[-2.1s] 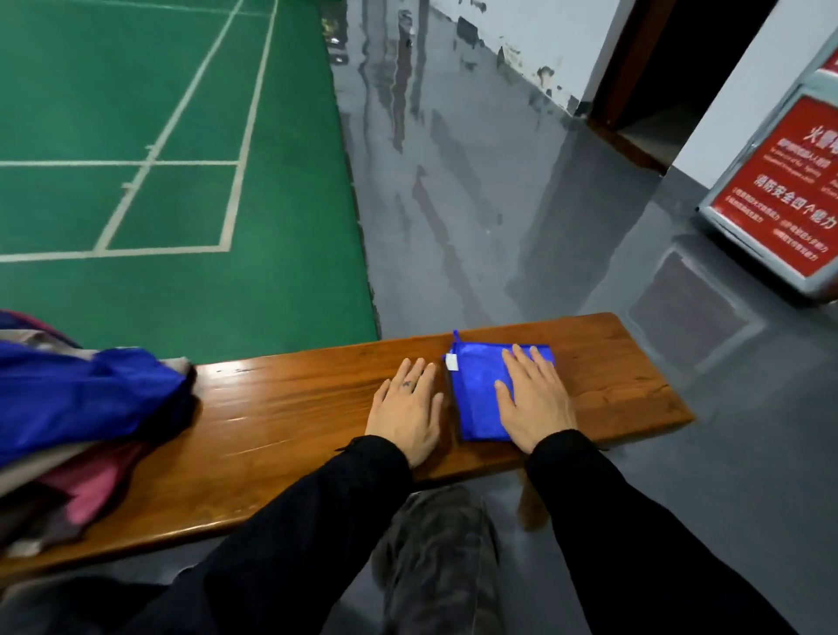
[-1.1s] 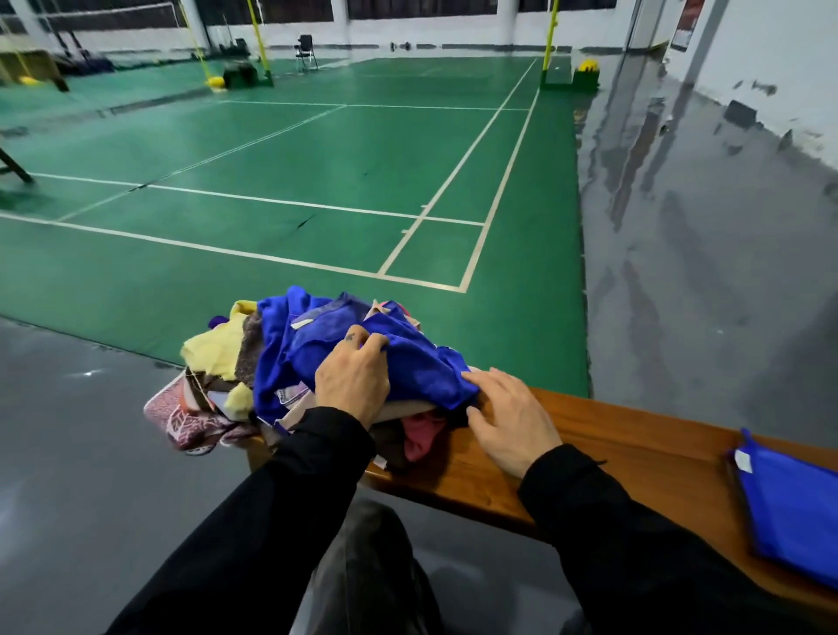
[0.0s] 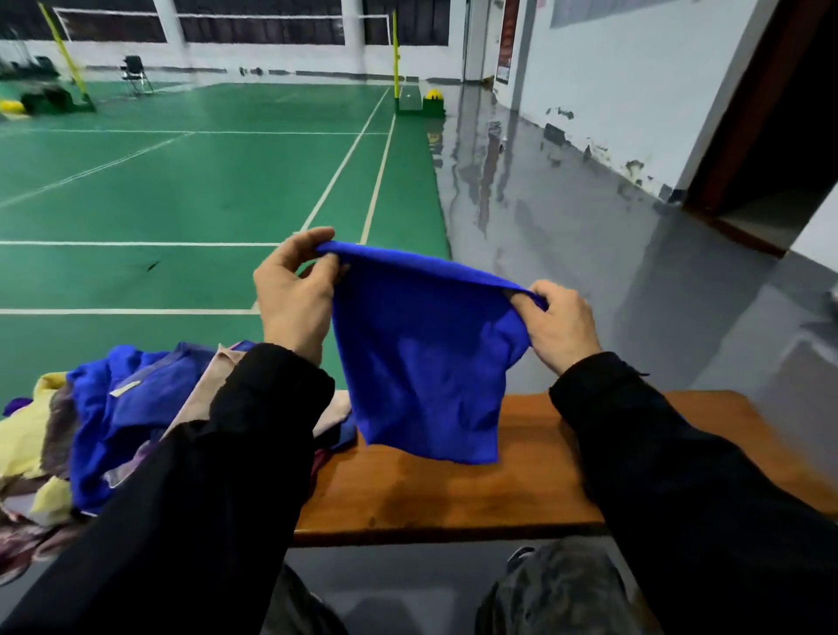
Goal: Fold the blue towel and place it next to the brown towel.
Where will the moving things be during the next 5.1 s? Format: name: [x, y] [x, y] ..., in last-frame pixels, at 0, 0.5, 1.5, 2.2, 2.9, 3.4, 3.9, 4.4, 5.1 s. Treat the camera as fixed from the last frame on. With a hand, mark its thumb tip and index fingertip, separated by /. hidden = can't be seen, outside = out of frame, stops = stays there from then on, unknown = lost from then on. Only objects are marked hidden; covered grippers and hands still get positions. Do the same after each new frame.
bright blue towel: [422, 351] [449, 365] [468, 466] [469, 443] [457, 456] [487, 459] [499, 476] [511, 465] [513, 459]
left hand: [333, 268]/[334, 237] [339, 282]/[342, 282] [384, 508]/[369, 538] [397, 401]/[384, 418] [404, 537]/[391, 486] [423, 521]/[441, 500] [439, 519]/[447, 512] [478, 420]/[475, 431] [506, 456]/[489, 418]
right hand: [511, 291]/[531, 318] [557, 328]/[560, 341] [575, 494]/[571, 489] [553, 411]/[557, 409] [478, 484]/[492, 453] [435, 538]/[420, 460] [494, 499]/[491, 493] [546, 443]/[566, 470] [515, 467]/[536, 444]

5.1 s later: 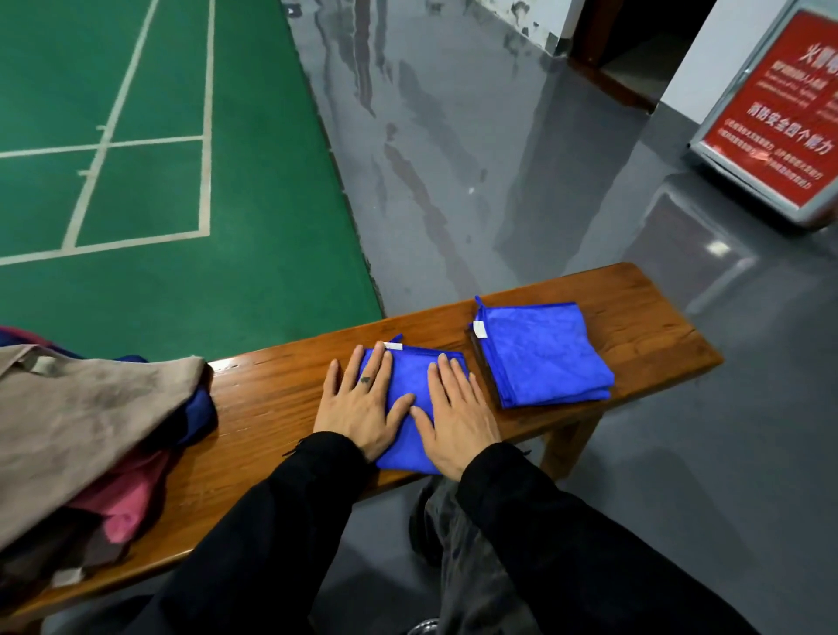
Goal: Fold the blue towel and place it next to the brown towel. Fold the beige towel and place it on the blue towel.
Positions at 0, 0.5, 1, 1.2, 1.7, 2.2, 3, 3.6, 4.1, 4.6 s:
bright blue towel: [412, 403] [408, 396] [550, 346] [558, 336] [538, 361] stops
beige towel: [72, 426] [72, 426] [72, 426] [72, 426] [72, 426] [77, 420] [93, 384] [309, 438] [320, 276] [349, 417]
left hand: [405, 396]/[381, 353] [371, 377]/[354, 363] [516, 336]/[488, 306] [544, 358]/[525, 322] [509, 347]/[488, 322] [44, 486]/[14, 447] outside [147, 412]/[140, 373] [48, 315]/[36, 303] [259, 561]/[272, 561]
right hand: [417, 407]/[439, 370] [436, 371]/[453, 349] [578, 309]/[605, 287] [569, 313]/[578, 284] [565, 338]/[567, 308] [189, 452]/[166, 403] [33, 450]/outside [194, 358]/[234, 347] [437, 227]/[414, 211] [457, 448]/[453, 446]

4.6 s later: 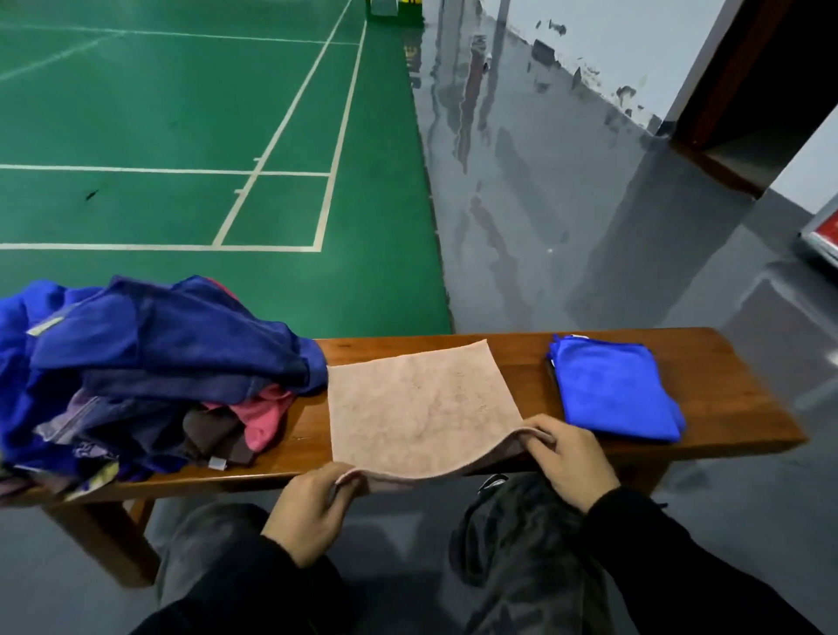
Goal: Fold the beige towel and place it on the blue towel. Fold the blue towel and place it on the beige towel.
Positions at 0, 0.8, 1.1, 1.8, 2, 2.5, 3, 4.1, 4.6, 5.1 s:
beige towel: [422, 412] [415, 382] [414, 379] [431, 412] [442, 417] [449, 408] [463, 393] [624, 378] [631, 384] [631, 384]
faded dark blue towel: [170, 336] [170, 336] [170, 336] [170, 336] [170, 336] [170, 336] [170, 336] [170, 336] [170, 336] [199, 339]
left hand: [359, 478]/[363, 486] [339, 369]/[335, 384] [348, 375]/[328, 364] [411, 533]/[413, 447] [412, 456]/[417, 449] [422, 384]/[408, 406] [441, 389]/[412, 377] [584, 377]/[579, 358] [328, 367]/[323, 355] [136, 332]/[127, 330]
right hand: [523, 441]/[519, 438] [483, 344]/[490, 355] [479, 336]/[500, 331] [431, 474]/[425, 463] [457, 433]/[454, 430] [479, 396]/[493, 416] [481, 375]/[497, 370] [605, 377]/[608, 350] [399, 379]/[389, 348] [333, 398]/[320, 363]

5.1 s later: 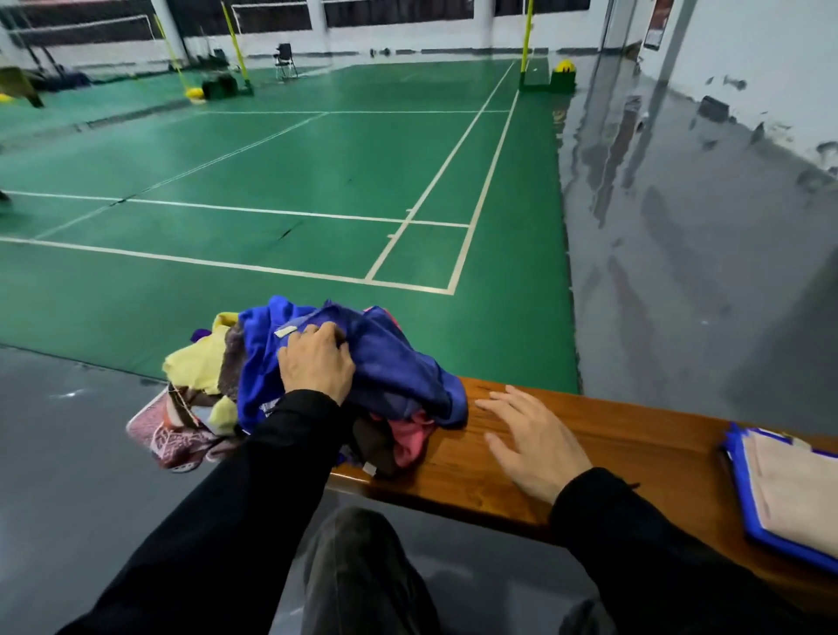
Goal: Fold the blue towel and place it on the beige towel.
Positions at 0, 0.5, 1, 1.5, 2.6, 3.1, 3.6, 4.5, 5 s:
faded dark blue towel: [367, 356] [496, 412] [623, 420] [551, 430] [561, 460] [565, 456] [554, 444] [549, 433] [554, 472]
left hand: [342, 343]/[335, 341] [532, 307]/[530, 307] [614, 350]/[602, 351] [577, 341]/[561, 338] [482, 522]/[481, 505] [482, 408]/[475, 418] [473, 383]/[467, 393] [512, 499]/[490, 458] [495, 547]/[516, 519]
right hand: [487, 434]/[478, 398] [481, 401]/[548, 281] [680, 343]/[669, 340] [712, 377]/[693, 364] [723, 556]/[717, 551] [688, 423]/[685, 424] [658, 399]/[661, 409] [572, 445]/[570, 401] [569, 553]/[544, 531]

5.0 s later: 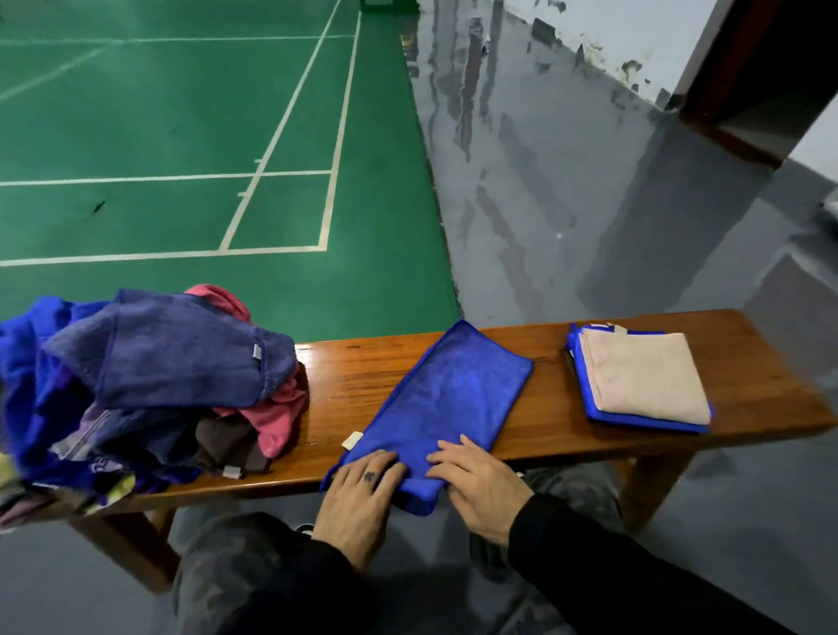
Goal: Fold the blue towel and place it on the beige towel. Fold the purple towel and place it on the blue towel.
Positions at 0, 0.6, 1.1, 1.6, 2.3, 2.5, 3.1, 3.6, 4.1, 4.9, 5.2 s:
faded dark blue towel: [435, 412] [475, 408] [488, 401] [486, 392] [477, 398] [478, 403] [472, 404] [624, 347] [644, 363] [652, 370] [652, 370]
left hand: [385, 507]/[402, 472] [436, 456]/[437, 461] [442, 362]/[437, 384] [462, 375]/[452, 352] [481, 418]/[463, 369] [476, 422]/[458, 373] [436, 395]/[417, 390] [580, 334]/[592, 310] [630, 370]/[623, 331] [309, 380]/[297, 357] [198, 414]/[198, 404]
right hand: [453, 488]/[429, 474] [509, 435]/[495, 425] [527, 369]/[534, 396] [514, 367]/[532, 341] [498, 378]/[502, 352] [508, 370]/[514, 361] [489, 381]/[503, 385] [659, 307]/[690, 289] [641, 369]/[641, 345] [375, 387]/[366, 358] [325, 420]/[310, 387]

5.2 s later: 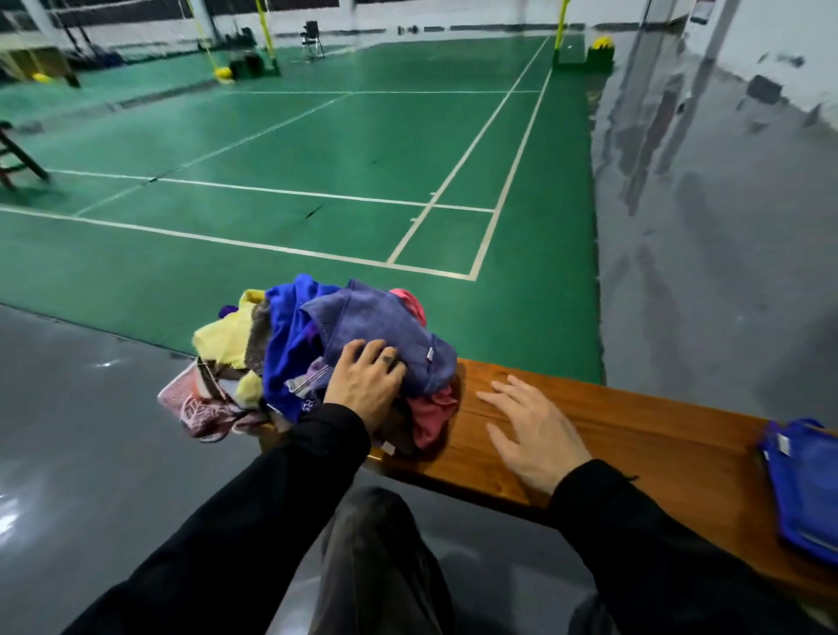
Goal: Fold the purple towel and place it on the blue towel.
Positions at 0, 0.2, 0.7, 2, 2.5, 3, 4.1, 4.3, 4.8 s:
purple towel: [377, 334] [380, 329] [384, 340] [593, 440] [598, 449] [576, 450] [610, 468] [602, 468] [601, 466]
left hand: [388, 386]/[386, 379] [385, 391]/[391, 375] [506, 336]/[522, 309] [517, 468]/[525, 467] [524, 401]/[519, 417] [506, 416]/[495, 388] [576, 447]/[570, 457] [570, 437]/[559, 448] [578, 461]/[555, 445]
right hand: [488, 426]/[479, 394] [500, 416]/[493, 387] [486, 368]/[497, 299] [678, 527]/[684, 516] [688, 433]/[684, 440] [656, 425]/[673, 426] [654, 463]/[655, 484] [651, 458]/[655, 480] [629, 454]/[644, 463]

